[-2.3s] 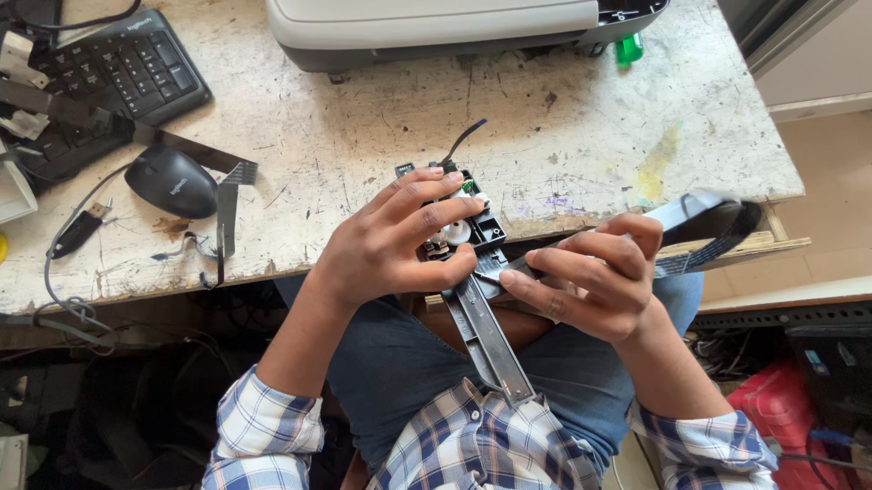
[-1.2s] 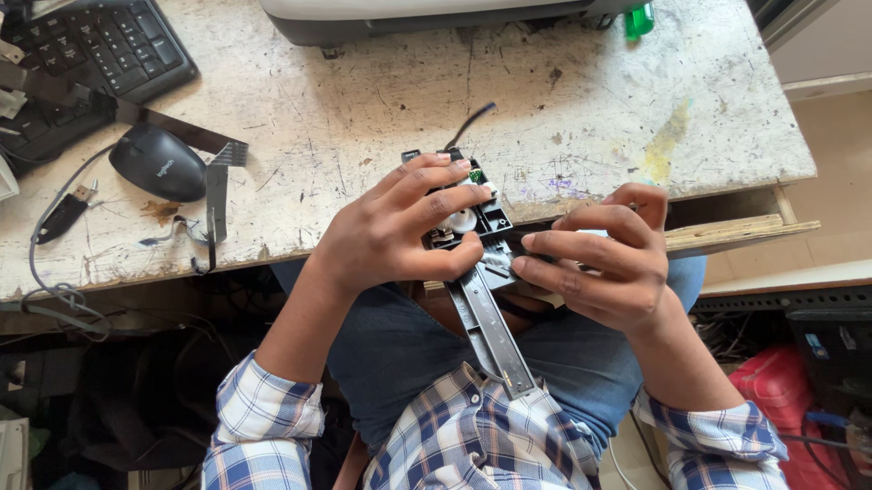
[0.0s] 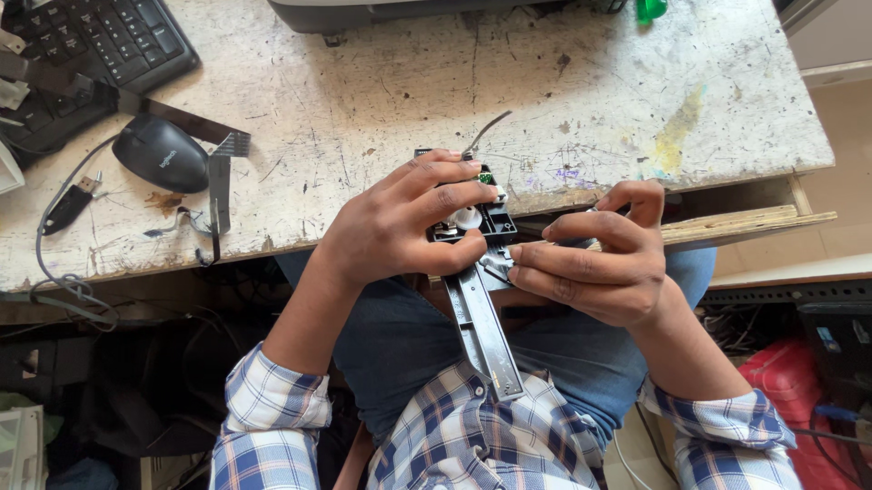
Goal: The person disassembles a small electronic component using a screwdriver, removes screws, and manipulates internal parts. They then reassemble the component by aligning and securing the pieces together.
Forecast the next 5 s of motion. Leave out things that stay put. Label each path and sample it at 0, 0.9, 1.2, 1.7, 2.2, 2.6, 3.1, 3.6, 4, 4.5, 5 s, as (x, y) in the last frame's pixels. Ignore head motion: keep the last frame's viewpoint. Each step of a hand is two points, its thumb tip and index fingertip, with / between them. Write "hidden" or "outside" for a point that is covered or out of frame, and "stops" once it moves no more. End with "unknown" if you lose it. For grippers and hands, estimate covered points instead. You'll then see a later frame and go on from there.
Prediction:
black scanner head assembly: (470, 272) (470, 269) (453, 261) (464, 216) (468, 220) (448, 188) (441, 117) (437, 118) (436, 118) (422, 109) (446, 94)
long black ribbon cable: (579, 234) (545, 228) (614, 246) (681, 91) (635, 105) (667, 163) (627, 118) (630, 121) (628, 120) (630, 109) (557, 55)
green-handled screwdriver: (650, 10) (650, 10) (650, 10) (650, 10) (650, 10) (650, 10) outside outside outside hidden hidden
left hand: (472, 230)/(472, 238) (478, 233)/(470, 245) (472, 210)/(457, 221) (465, 192)/(462, 193) (473, 191)/(475, 199) (469, 194)/(448, 153) (458, 149)/(426, 80) (457, 145)/(420, 78) (452, 149)/(412, 82) (443, 143)/(400, 69) (455, 140)/(424, 55)
right hand: (520, 290)/(514, 282) (534, 250)/(534, 261) (654, 216)/(644, 217) outside outside (639, 12)/outside outside outside outside outside unknown

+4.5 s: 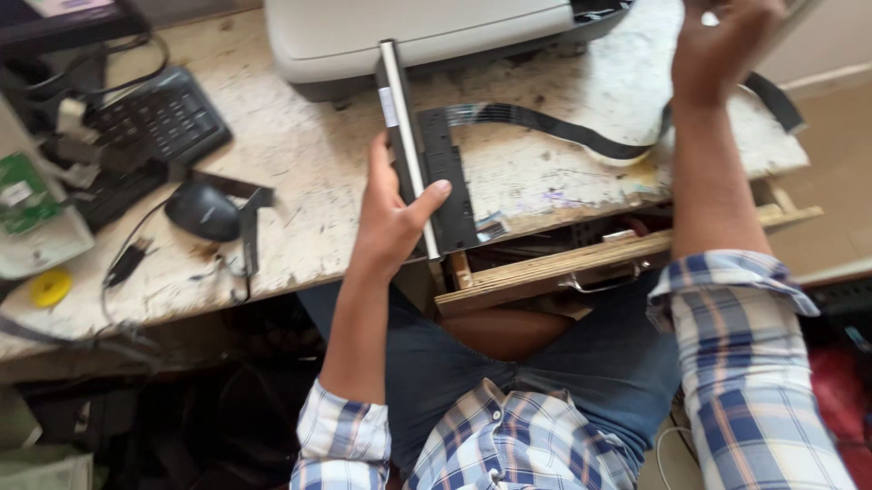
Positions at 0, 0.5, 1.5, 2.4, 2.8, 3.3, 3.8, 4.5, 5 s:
black scanner head assembly: (422, 161) (441, 146) (439, 127) (426, 163) (430, 168) stops
long black ribbon cable: (599, 142) (529, 106) (536, 105) (594, 124) (590, 131) (604, 140) (616, 142) (613, 143) (609, 148)
green-handled screwdriver: hidden hidden (127, 256) (533, 212) (506, 219) (486, 168) (481, 159) (474, 173) (479, 172)
left hand: (442, 187)/(401, 131) (452, 183)/(420, 118) (465, 164)/(416, 111) (443, 188)/(406, 130) (444, 194)/(410, 134) stops

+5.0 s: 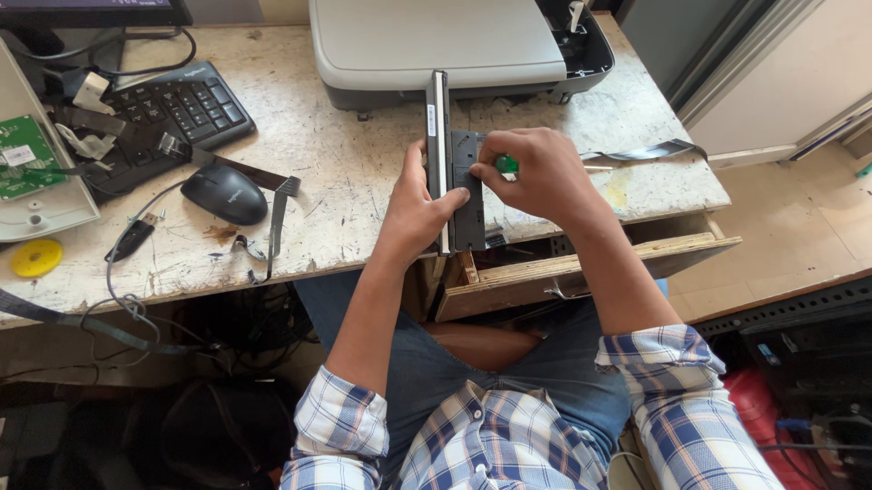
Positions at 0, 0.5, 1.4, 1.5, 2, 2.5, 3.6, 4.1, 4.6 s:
long black ribbon cable: (606, 157) (562, 144) (550, 144) (550, 145) (552, 145) (561, 144) (573, 156) (579, 162) (583, 195)
green-handled screwdriver: (505, 165) (612, 66) (572, 73) (572, 75) (573, 79) (577, 90) (593, 97) (598, 96) (625, 117)
left hand: (464, 193)/(429, 137) (462, 190)/(430, 138) (463, 193)/(434, 140) (463, 193)/(434, 140) (464, 193)/(436, 142) (463, 192)/(436, 144) (464, 197)/(439, 145) (467, 198)/(441, 143) (464, 202)/(462, 152)
right hand: (476, 170)/(487, 164) (588, 78)/(627, 25) (550, 85)/(613, 7) (550, 87)/(613, 10) (549, 90)/(610, 17) (579, 76)/(616, 6) (599, 88)/(628, 27) (619, 88)/(649, 27) (634, 117)/(685, 51)

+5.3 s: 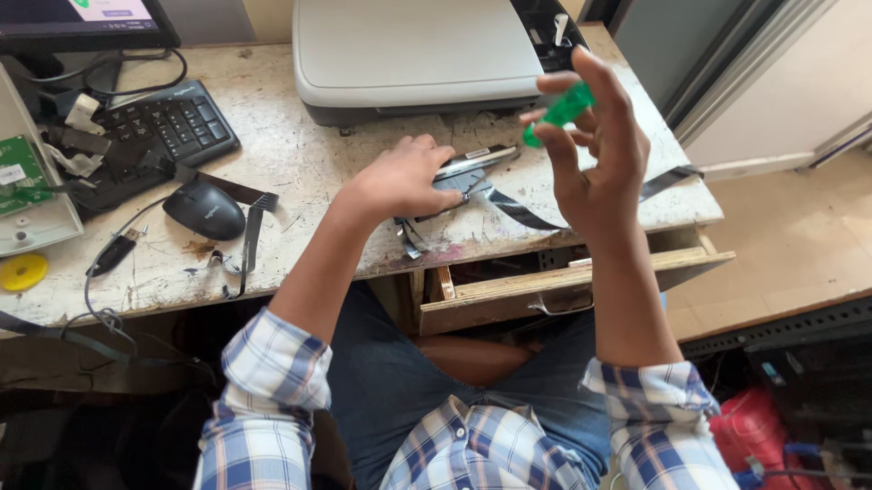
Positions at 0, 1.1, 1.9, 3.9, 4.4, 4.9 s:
green-handled screwdriver: (545, 125) (483, 80) (490, 88) hidden (483, 84) (478, 94)
left hand: (449, 203)/(447, 160) (453, 208)/(445, 163) (451, 209)/(445, 167) (454, 214)/(448, 174) (457, 214)/(449, 170) (459, 226)/(451, 170)
right hand: (536, 122)/(580, 63) (481, 56)/(482, 20) (508, 56)/(500, 33) unknown

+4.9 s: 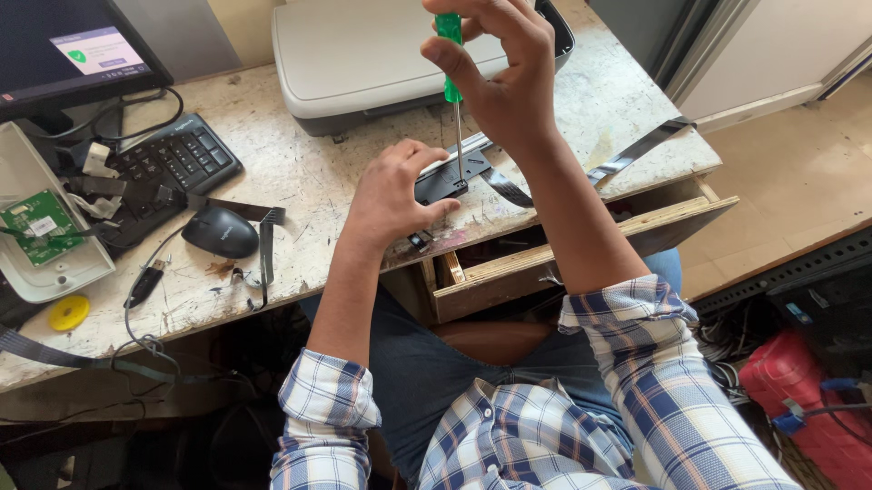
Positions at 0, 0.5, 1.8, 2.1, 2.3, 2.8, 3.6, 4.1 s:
green-handled screwdriver: (452, 82) (451, 75) (478, 78) (481, 77) (482, 80) (467, 80) (478, 75) (479, 74)
left hand: (459, 213)/(445, 160) (458, 207)/(450, 189) stops
right hand: (420, 52)/(432, 5) (426, 45)/(434, 1) (477, 52)/(480, 28) (485, 38)/(491, 37) (479, 47)/(483, 46) (471, 35)/(479, 29) (475, 54)/(473, 3) (482, 69)/outside

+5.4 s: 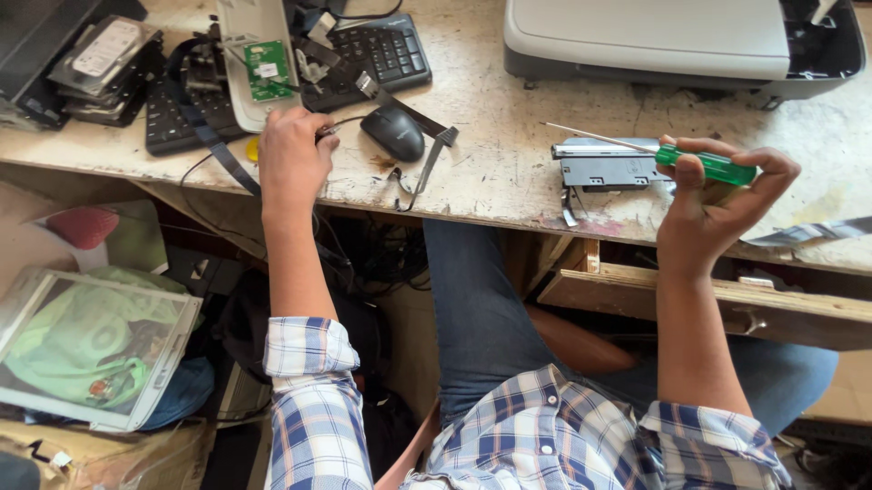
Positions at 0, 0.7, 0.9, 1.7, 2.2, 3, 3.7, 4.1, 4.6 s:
green-handled screwdriver: (674, 158) (670, 155) (670, 156) (666, 156) (671, 158) (672, 159) (737, 168) (768, 168) (731, 191)
left hand: (334, 141)/(330, 123) (312, 148)/(312, 121) (305, 136)/(308, 128) (333, 140)/(335, 126) (331, 142)/(337, 129) (345, 139)/(342, 131) (592, 154)/(582, 156) (582, 149)/(589, 136) (604, 168)/(601, 161)
right hand: (687, 160)/(735, 166) (679, 158)/(728, 164) (679, 161)/(732, 165) (676, 163)/(726, 166) (681, 161)/(732, 168) (686, 159)/(732, 165) (764, 173)/(831, 172) (790, 181)/outside (685, 180)/(714, 165)

